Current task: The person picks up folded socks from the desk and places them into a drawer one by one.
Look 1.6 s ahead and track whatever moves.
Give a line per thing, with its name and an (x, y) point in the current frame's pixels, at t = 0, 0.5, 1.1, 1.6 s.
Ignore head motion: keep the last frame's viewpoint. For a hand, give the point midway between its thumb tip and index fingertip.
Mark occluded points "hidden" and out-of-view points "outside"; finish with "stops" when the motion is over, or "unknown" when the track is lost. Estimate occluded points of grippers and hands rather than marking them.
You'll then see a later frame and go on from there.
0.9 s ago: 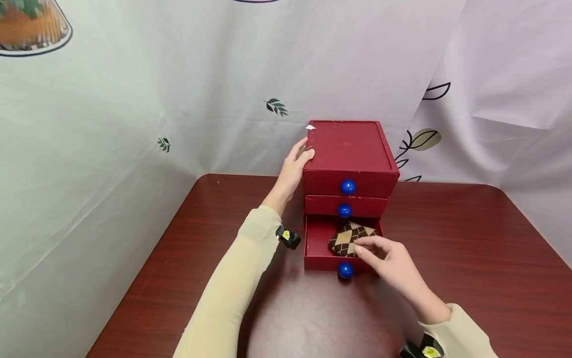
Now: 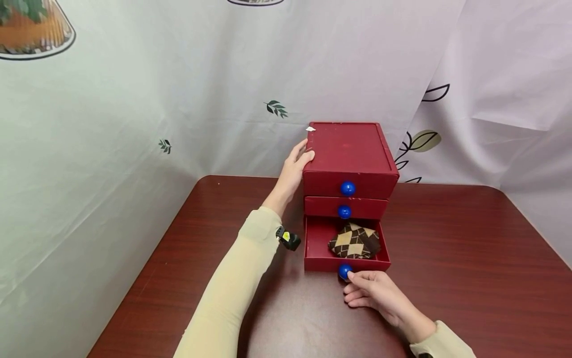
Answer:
red drawer with blue knob: (346, 258) (346, 254) (344, 239) (342, 229)
right hand: (343, 284) (338, 275) (336, 252) (334, 239)

